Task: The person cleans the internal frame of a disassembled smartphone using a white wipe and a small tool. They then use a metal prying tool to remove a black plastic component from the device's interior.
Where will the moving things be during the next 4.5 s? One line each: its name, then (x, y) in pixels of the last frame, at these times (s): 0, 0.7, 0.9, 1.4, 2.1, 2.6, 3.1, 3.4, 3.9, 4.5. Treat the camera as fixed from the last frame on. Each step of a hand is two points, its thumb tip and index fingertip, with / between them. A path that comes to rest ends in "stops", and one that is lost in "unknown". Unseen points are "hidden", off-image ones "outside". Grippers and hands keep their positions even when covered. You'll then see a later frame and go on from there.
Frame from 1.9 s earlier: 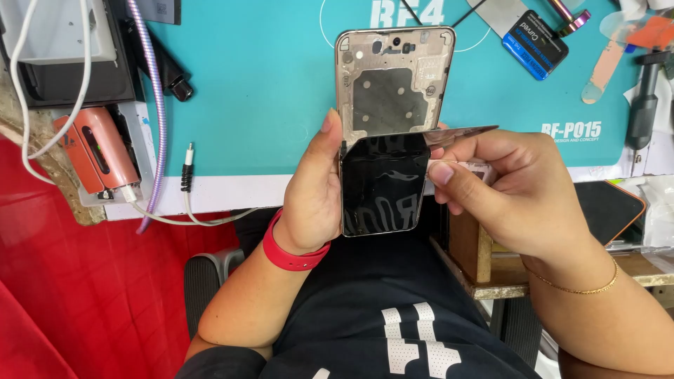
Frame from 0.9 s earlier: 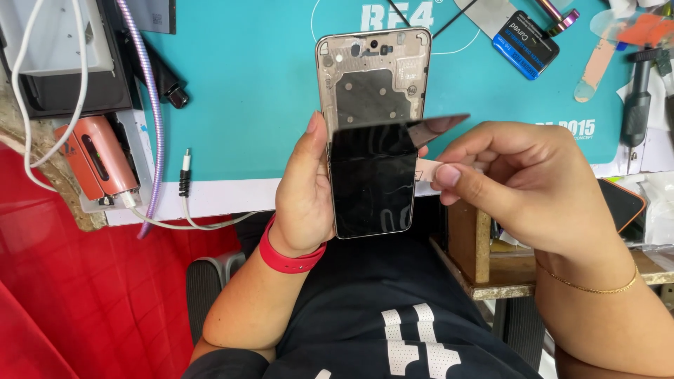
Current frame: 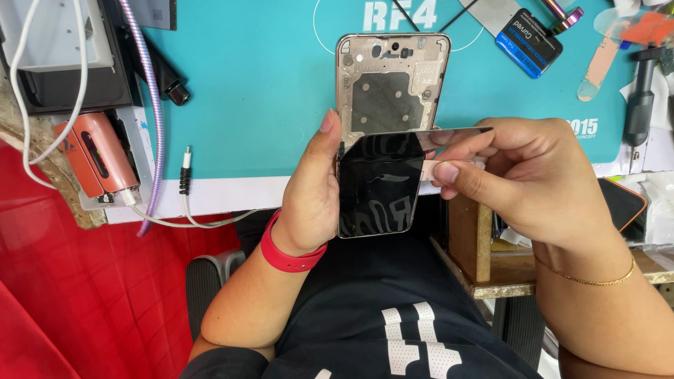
pink patterned plastic strip: (442, 169) (441, 172) (440, 172) (439, 173) (436, 172) (434, 172) (432, 170) (431, 167) stops
left hand: (336, 161)/(334, 121) (345, 163)/(342, 119) (348, 163)/(343, 120) (352, 166)/(343, 124) (356, 164)/(347, 123) (360, 163)/(350, 123) (354, 156)/(351, 112) (330, 120)/(371, 92) (353, 158)/(358, 122) (343, 139)/(356, 155)
right hand: (439, 171)/(441, 169) (438, 172)/(440, 170) (439, 176)/(439, 169) (438, 176)/(436, 166) (438, 176)/(435, 170) (436, 176)/(436, 168) (437, 171)/(439, 156) (441, 166)/(451, 160) (443, 164)/(446, 153) (441, 164)/(442, 157)

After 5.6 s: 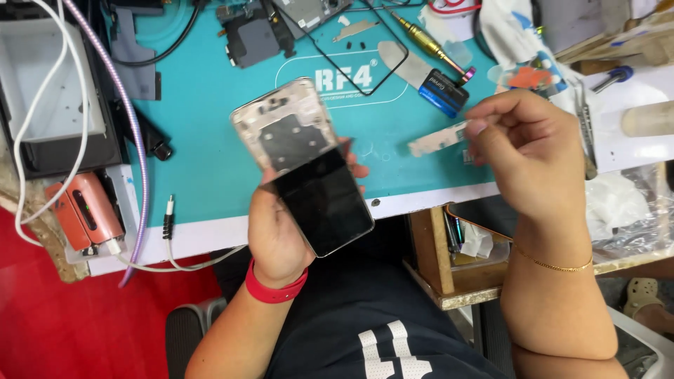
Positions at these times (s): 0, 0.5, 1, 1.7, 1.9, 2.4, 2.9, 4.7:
foldable smartphone with peeled screen: (302, 166) (173, 202) (119, 234) (134, 273) (200, 237) (358, 172) (364, 178) (365, 202)
pink patterned plastic strip: (440, 138) (463, 138) stops
white wipe: (509, 35) (502, 21) (320, 160) (305, 186) (289, 160) stops
translucent needle-tip squeeze bottle: (648, 119) (648, 119) (648, 119) (648, 119) (648, 119) (648, 119) (648, 119) (561, 185)
left hand: (269, 170)/(332, 138) (125, 229)/(185, 160) (78, 301)/(103, 184) (147, 338)/(58, 263) (254, 295)/(108, 248) (355, 249)/(292, 195) (342, 242)/(347, 179) (345, 208)/(356, 171)
right hand: (475, 121)/(471, 120) (536, 37)/(535, 38) (362, 171)/(361, 169) (339, 204)/(325, 195) (336, 231)/(332, 202) (379, 182)/(378, 199) (365, 194)/(384, 204) (536, 214)/(560, 153)

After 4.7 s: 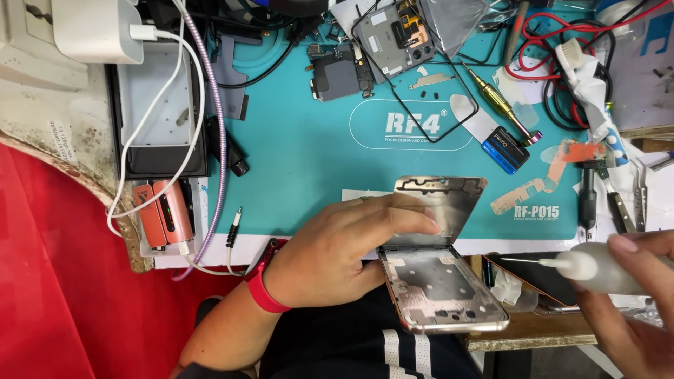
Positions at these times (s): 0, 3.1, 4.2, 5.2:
foldable smartphone with peeled screen: (432, 256) (426, 256) (428, 192) (419, 208)
translucent needle-tip squeeze bottle: (616, 268) hidden outside outside
left hand: (407, 254)/(432, 230) (392, 246)/(423, 227) (405, 223)/(425, 191) (381, 240)/(423, 215)

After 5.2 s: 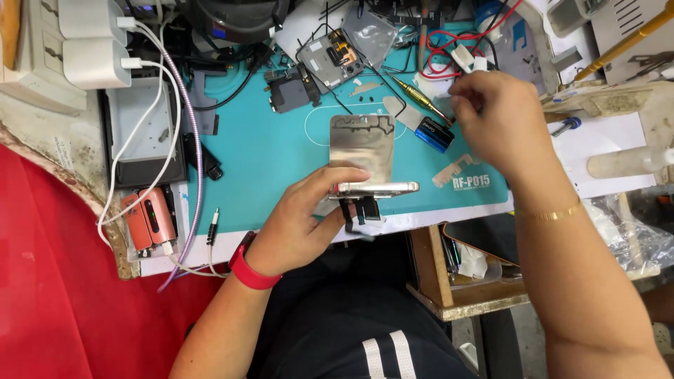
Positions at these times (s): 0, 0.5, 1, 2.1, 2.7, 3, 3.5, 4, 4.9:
foldable smartphone with peeled screen: (363, 174) (365, 192) (366, 195) (365, 207) (366, 216) (367, 216) (368, 215) (368, 213) (356, 151)
thin whitish rounded pry tool: (445, 103) (443, 76) (472, 145) (465, 187) (403, 210) (397, 207) (396, 210) (401, 193) (408, 166)
left hand: (339, 209)/(365, 175) (330, 217)/(364, 177) (342, 212)/(365, 177) (339, 214)/(362, 179) (335, 218)/(361, 186) (338, 215)/(361, 187) (345, 215)/(362, 187) (342, 213)/(363, 184) (348, 158)/(354, 135)
right hand: (458, 101)/(452, 97) (452, 85)/(459, 87) (473, 148)/(478, 129) (463, 193)/(472, 189) (419, 212)/(416, 207) (410, 203)/(403, 200) (407, 201)/(399, 200) (398, 200)/(399, 198) (393, 169)/(395, 165)

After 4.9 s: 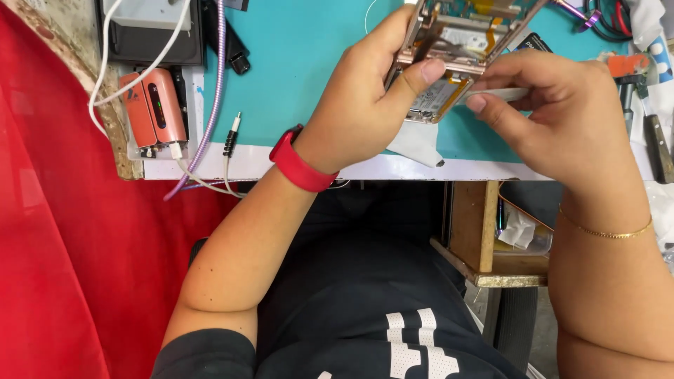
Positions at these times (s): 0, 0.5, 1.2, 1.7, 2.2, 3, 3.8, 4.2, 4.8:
foldable smartphone with peeled screen: (453, 51) (438, 58) (430, 68) (429, 75) (427, 81) (427, 84) (422, 89) stops
thin whitish rounded pry tool: (497, 96) (489, 92) (487, 90) (483, 95) (481, 97) stops
left hand: (440, 59)/(455, 25) (429, 44)/(441, 23) (425, 42)/(434, 36) (424, 43)/(430, 39) (422, 46)/(430, 48) (423, 50)/(431, 54) (416, 49)/(417, 67) (412, 54)/(403, 77) (413, 55)/(406, 79)
right hand: (475, 98)/(480, 91) (469, 93)/(470, 88) (471, 88)/(479, 83) (468, 87)/(475, 89) (466, 89)/(475, 89) (461, 91)/(469, 92) (454, 94)/(463, 93) stops

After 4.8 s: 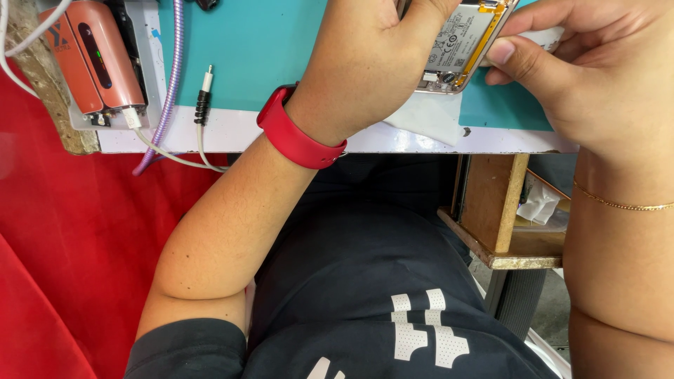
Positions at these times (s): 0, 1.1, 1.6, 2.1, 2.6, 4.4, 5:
thin whitish rounded pry tool: (518, 45) (513, 46) (512, 45) (510, 43) (505, 45) (511, 39) (501, 44)
right hand: (487, 40)/(501, 35) (507, 39)/(515, 33) (505, 32)/(512, 30) (503, 31)/(508, 30) (500, 33)/(506, 32) (512, 34)/(513, 24) (507, 32)/(512, 31)

